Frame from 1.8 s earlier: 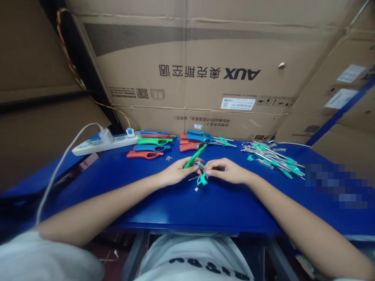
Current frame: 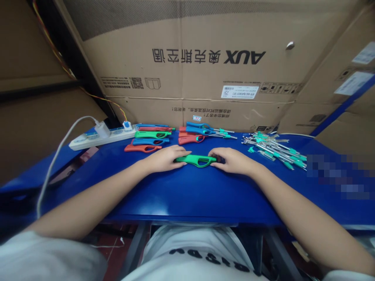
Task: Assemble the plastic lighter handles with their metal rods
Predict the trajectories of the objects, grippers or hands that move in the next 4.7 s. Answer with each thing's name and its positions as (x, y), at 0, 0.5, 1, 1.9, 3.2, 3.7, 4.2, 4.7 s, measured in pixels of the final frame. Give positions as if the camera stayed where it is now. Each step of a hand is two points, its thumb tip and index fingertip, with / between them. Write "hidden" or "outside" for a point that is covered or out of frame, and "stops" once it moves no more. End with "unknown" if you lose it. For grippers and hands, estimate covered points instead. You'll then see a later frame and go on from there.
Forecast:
green plastic lighter handle: (196, 160) (196, 160) (196, 160) (195, 162) (153, 124) stops
blue plastic lighter handle: (199, 130) (199, 130) (199, 130) (199, 130) (198, 136) (198, 163) stops
left hand: (185, 164)/(192, 154) (186, 162)/(189, 157) (186, 165)/(185, 157) (188, 168)/(187, 160) (147, 126)/(144, 121) (190, 167)/(193, 160) (194, 167)/(197, 158) (193, 167)/(197, 159)
right hand: (212, 165)/(208, 160) (212, 163)/(210, 161) (215, 163)/(213, 162) (213, 162)/(213, 162) (214, 138)/(209, 135) (213, 168)/(209, 162) (207, 169)/(211, 158) (208, 170)/(211, 161)

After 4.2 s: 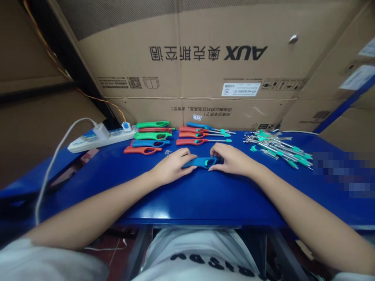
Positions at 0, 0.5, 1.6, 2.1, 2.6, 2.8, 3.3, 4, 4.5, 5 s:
blue plastic lighter handle: (200, 162) (200, 163) (199, 163) (195, 145) (194, 164) (195, 164) (198, 162) (192, 154) (194, 161) (197, 162)
metal rod assembly with teal trigger: hidden hidden (237, 171) (206, 158) (209, 159) (209, 157) (222, 144) (205, 160) (208, 160) (272, 135)
left hand: (195, 167)/(198, 158) (195, 168)/(199, 159) (199, 169)/(199, 161) (197, 154)/(193, 149) (198, 170)/(198, 160) (197, 167)/(197, 164) (193, 159)/(191, 159) (203, 162)/(202, 160) (194, 170)/(198, 159) (189, 171)/(202, 156)
right hand: (209, 170)/(212, 159) (210, 171)/(212, 162) (212, 162)/(215, 162) (212, 161)/(215, 163) (211, 158)/(213, 160) (211, 157)/(213, 160) (229, 143)/(235, 149) (205, 164)/(198, 153) (214, 157)/(211, 158) (268, 137)/(270, 135)

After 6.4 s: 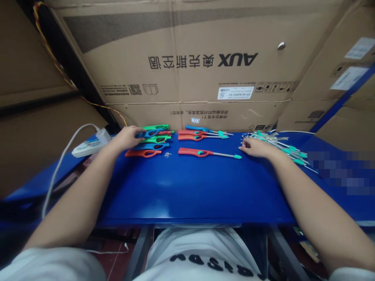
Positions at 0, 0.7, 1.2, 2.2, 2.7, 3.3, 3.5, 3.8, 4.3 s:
blue plastic lighter handle: (146, 134) (150, 138) (155, 134) (141, 151) stops
red plastic lighter handle: (194, 153) (198, 154) (200, 155) (202, 166) (201, 166) (199, 166) (200, 167) stops
metal rod assembly with teal trigger: (227, 155) (222, 156) (223, 156) (225, 162) (224, 163) hidden hidden hidden hidden
left hand: (144, 139)/(146, 133) (143, 141)/(151, 136) (148, 138)/(154, 131) (174, 145)/(176, 142) (190, 169)/(193, 157) (193, 172)/(195, 167) (193, 173)/(194, 169) (198, 172)/(197, 167) (199, 171)/(199, 165)
right hand: (239, 148)/(244, 150) (220, 157)/(216, 157) (222, 157)/(219, 157) (224, 165)/(225, 165) (215, 171)/(214, 162) (209, 170)/(210, 163) (210, 171)/(209, 164) (211, 173)/(211, 165) (210, 172)/(213, 163)

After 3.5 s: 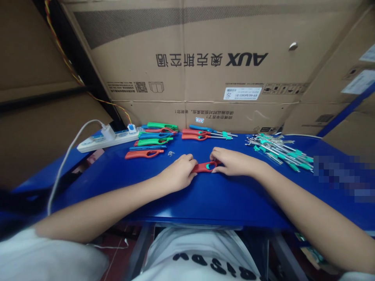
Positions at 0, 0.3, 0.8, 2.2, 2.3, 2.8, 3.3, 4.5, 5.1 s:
red plastic lighter handle: (203, 167) (205, 168) (205, 166) (201, 163) (201, 162) (194, 151) (187, 138) (192, 155) (201, 158)
metal rod assembly with teal trigger: hidden hidden hidden (214, 158) (215, 157) (215, 152) (226, 135) (213, 165) (269, 135)
left hand: (196, 173)/(198, 169) (201, 172)/(201, 166) (203, 171)/(203, 165) (202, 168)/(201, 163) (202, 167)/(200, 164) (196, 157)/(193, 156) (195, 149)/(190, 151) (194, 166)/(191, 158) (197, 163)/(204, 152)
right hand: (214, 172)/(213, 164) (215, 173)/(215, 165) (214, 173)/(217, 164) (215, 155)/(219, 162) (215, 155)/(220, 162) (223, 151)/(226, 157) (234, 135)/(236, 145) (218, 161)/(215, 158) (260, 134)/(265, 127)

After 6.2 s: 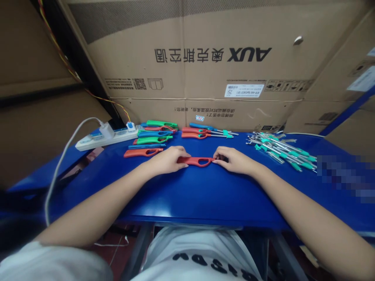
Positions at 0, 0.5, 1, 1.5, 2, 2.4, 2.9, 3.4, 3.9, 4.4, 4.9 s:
red plastic lighter handle: (197, 162) (194, 159) (155, 130) stops
orange-red plastic lighter handle: (195, 135) (195, 135) (196, 137) (200, 156) (201, 158) (201, 158) (202, 159) (202, 161) (201, 162) (202, 159) (193, 136)
metal rod assembly with teal trigger: (222, 136) (222, 136) (215, 138) (223, 154) hidden hidden hidden hidden (222, 157) (219, 160) (209, 153)
left hand: (187, 165)/(192, 158) (184, 160)/(185, 154) (149, 134)/(148, 130) (181, 146)/(181, 137) (197, 164)/(197, 159) (198, 165)/(200, 156) (199, 164)/(201, 157) (197, 164)/(198, 159) (201, 168)/(201, 159) (202, 164)/(201, 158) (195, 147)/(192, 146)
right hand: (214, 161)/(215, 161) (213, 159)/(213, 155) (217, 142)/(213, 138) (229, 156)/(226, 156) (213, 170)/(216, 158) (209, 165)/(213, 155) (211, 164)/(214, 157) (214, 167)/(214, 159) (218, 160)/(219, 163) (217, 165)/(221, 164) (216, 154)/(220, 160)

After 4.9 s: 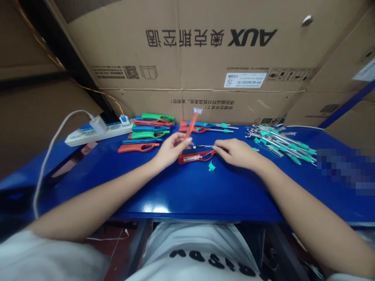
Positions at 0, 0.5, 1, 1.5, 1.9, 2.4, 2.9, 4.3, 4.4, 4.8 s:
orange-red plastic lighter handle: (190, 129) (189, 149) (186, 143) (185, 142) (187, 143) (187, 148) (187, 143) (160, 127) (157, 125) (154, 121)
metal rod assembly with teal trigger: (207, 147) (207, 151) (210, 146) (204, 145) (204, 152) (206, 165) (206, 164) hidden hidden hidden
red lighter with metal rod: (196, 130) (196, 130) (196, 130) (196, 130) (196, 130) (196, 130) (196, 130) (199, 131) (200, 133) (200, 152)
left hand: (192, 141)/(189, 140) (197, 160)/(191, 154) (192, 151)/(182, 149) (201, 149)/(196, 151) (200, 156)/(199, 150) (190, 161)/(188, 152) (186, 154)/(193, 142) (159, 134)/(159, 131) (152, 131)/(154, 126) (145, 127)/(150, 120)
right hand: (215, 148)/(219, 154) (214, 148)/(216, 153) (219, 143)/(228, 150) (210, 149)/(215, 147) (210, 155)/(206, 151) (212, 168)/(213, 167) (211, 176)/(214, 167) (224, 141)/(222, 136) (224, 143)/(222, 141) (233, 155)/(230, 153)

